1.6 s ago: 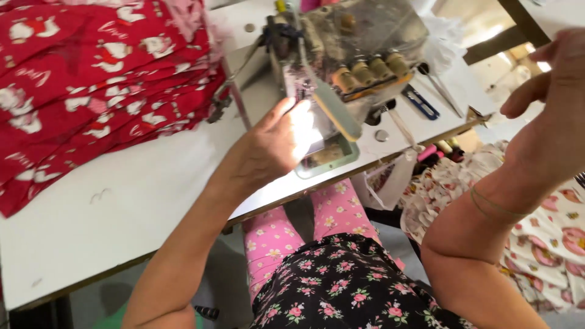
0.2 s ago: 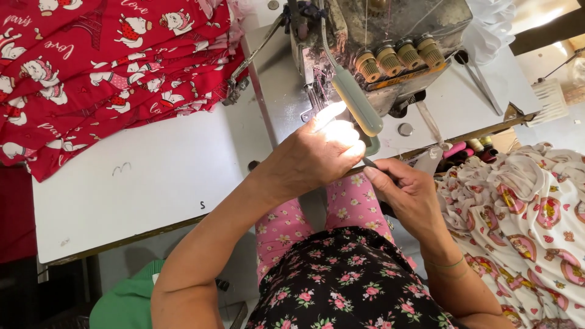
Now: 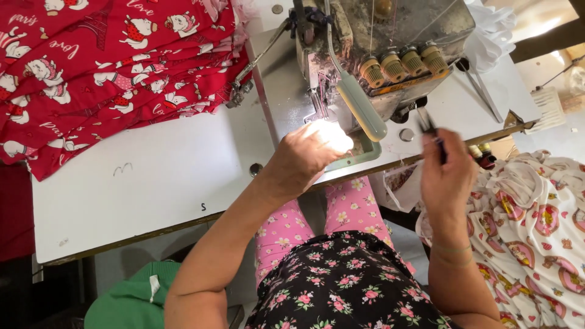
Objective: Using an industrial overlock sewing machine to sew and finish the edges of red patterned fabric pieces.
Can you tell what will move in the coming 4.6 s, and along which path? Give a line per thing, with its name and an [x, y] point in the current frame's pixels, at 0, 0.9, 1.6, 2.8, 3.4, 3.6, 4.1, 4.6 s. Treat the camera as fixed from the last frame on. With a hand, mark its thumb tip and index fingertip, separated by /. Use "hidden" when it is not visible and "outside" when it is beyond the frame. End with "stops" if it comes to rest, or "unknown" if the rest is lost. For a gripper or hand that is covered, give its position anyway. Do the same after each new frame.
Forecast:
blue thread snips: [433, 135] [444, 119] stops
metal tweezers: [482, 93] [472, 84] [409, 153] [335, 157] [337, 161] [335, 160] [319, 132] [312, 128]
left hand: [332, 145]/[341, 152] [315, 148]/[318, 147] [319, 142]/[322, 138] [298, 143]/[306, 132] [317, 142]/[323, 141] [309, 140]/[317, 133] [303, 104]/[304, 96] [306, 104]/[310, 97]
right hand: [427, 136]/[424, 135] [477, 99]/[489, 93] [414, 172]/[411, 165] [355, 162]/[357, 156] [353, 167]/[357, 163] [350, 164]/[353, 160] [338, 146]/[339, 147] [334, 145]/[333, 143]

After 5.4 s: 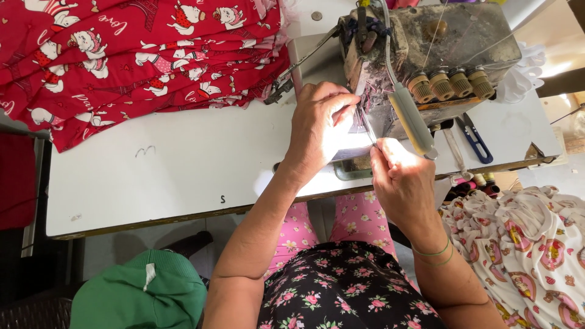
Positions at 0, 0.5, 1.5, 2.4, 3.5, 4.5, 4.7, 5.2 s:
metal tweezers: [368, 130] [368, 128] [368, 127] [369, 138] [366, 129] [359, 201] [359, 201] [358, 205]
left hand: [352, 109]/[356, 102] [352, 109]/[356, 101] [355, 101]/[350, 105] [340, 105]/[345, 105] [319, 125]/[326, 121] [336, 93]/[334, 103] [352, 103]/[342, 93] [338, 93]/[339, 91]
right hand: [373, 149]/[373, 151] [373, 148]/[373, 149] [371, 147]/[372, 148] [373, 155]/[377, 160] [370, 145]/[364, 159] [367, 221]/[361, 213] stops

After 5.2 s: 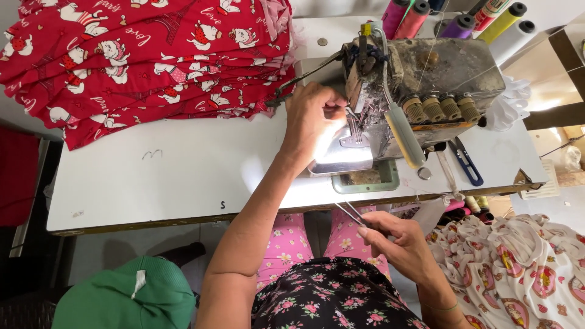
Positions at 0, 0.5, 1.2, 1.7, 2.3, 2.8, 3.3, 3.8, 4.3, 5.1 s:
metal tweezers: [353, 215] [480, 180] [492, 142] [488, 153] stops
metal presser foot arm: [292, 83] [292, 83] [292, 83] [292, 83] [291, 82] [333, 104] [334, 115] [336, 115] [346, 114] [349, 113]
left hand: [339, 109]/[340, 107] [333, 121]/[344, 113] [343, 111]/[333, 102] [334, 87]/[333, 83] [292, 100]/[285, 92] [333, 114]/[318, 118] [332, 129]/[319, 119] [330, 130]/[315, 106] [340, 140]/[329, 112] [246, 23]/[235, 3]
right hand: [361, 232]/[356, 224] [478, 189]/[473, 186] [486, 154]/[494, 146] [498, 142]/[494, 148] [326, 90]/[343, 46] [340, 93]/[349, 63] [338, 100]/[354, 62] [346, 99]/[363, 62] [353, 102]/[375, 65] [330, 278]/[323, 263]

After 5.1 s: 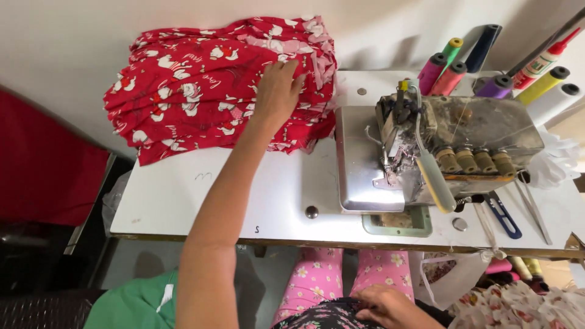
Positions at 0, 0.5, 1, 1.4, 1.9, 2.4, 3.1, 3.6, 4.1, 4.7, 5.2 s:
red and pink patterned fabric piece: [282, 50] [266, 55] [302, 248] [359, 227] [361, 212] [375, 196] [377, 192] [368, 192] [366, 183] [375, 181] [378, 191]
left hand: [303, 77]/[296, 61] [246, 51]/[249, 49] [328, 194]/[337, 194] [376, 188]/[390, 178] [388, 159]/[389, 156] [387, 182]/[390, 165] [382, 181]/[394, 147] [387, 144]/[389, 127] [312, 212]/[315, 202] [390, 168]/[398, 156] [388, 178]/[395, 159]
right hand: [356, 315]/[350, 299] [344, 307]/[347, 301] [315, 252]/[330, 200] [393, 255]/[404, 245] [408, 224]/[409, 230] [403, 229]/[412, 221] [413, 223]/[409, 202] [408, 211]/[417, 199] [401, 219]/[407, 212] [403, 220]/[410, 223] [408, 231]/[412, 235]

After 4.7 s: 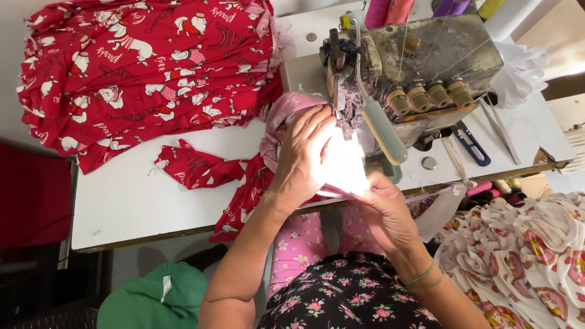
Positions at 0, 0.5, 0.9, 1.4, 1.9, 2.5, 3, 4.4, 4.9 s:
red and pink patterned fabric piece: [315, 155] [323, 164] [331, 158] [339, 156] [336, 158] [304, 157] [304, 157] [319, 168] [322, 154]
white elastic loop: hidden hidden hidden hidden [499, 60] [381, 203] [346, 208] [349, 162] [353, 172]
left hand: [331, 137]/[337, 121] [328, 149]/[333, 126] [330, 152]/[334, 117] [335, 153]/[343, 123] [329, 153]/[340, 121] [381, 222]/[375, 207] [325, 200]/[327, 194] [319, 148]/[334, 137] [328, 162]/[337, 143]
right hand: [355, 189]/[364, 190] [366, 196]/[370, 200] [364, 195]/[373, 196] [530, 80]/[532, 76] [509, 62]/[502, 62] [382, 214]/[391, 212] [367, 211]/[366, 212] [356, 176]/[353, 190] [358, 187]/[362, 203]

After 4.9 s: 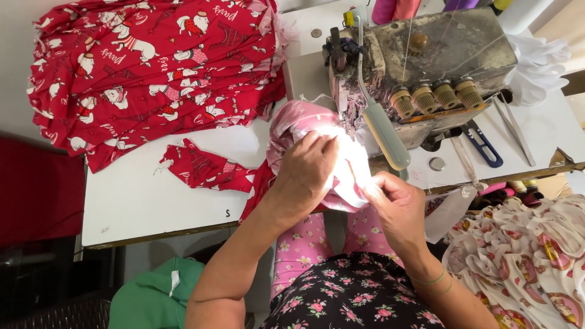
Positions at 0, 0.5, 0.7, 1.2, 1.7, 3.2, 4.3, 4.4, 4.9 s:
red and pink patterned fabric piece: [324, 151] [327, 161] [326, 161] [321, 166] [321, 158] [308, 167] [285, 155] stops
white elastic loop: [356, 169] [356, 174] [355, 175] [352, 178] [356, 157] [343, 149] [323, 188] [327, 197] [337, 189]
left hand: [331, 159]/[340, 140] [330, 143]/[334, 126] [328, 138]/[333, 124] [323, 144]/[329, 135] [331, 116]/[330, 106] [323, 105]/[321, 97] [317, 213]/[318, 201] [319, 212]/[319, 199] [287, 201]/[285, 193]
right hand: [361, 184]/[364, 201] [368, 193]/[373, 209] [365, 190]/[370, 206] [362, 197]/[378, 217] [375, 179]/[389, 187] [345, 161]/[357, 167] [328, 218]/[330, 208] [326, 214]/[339, 207] [326, 221]/[340, 233]

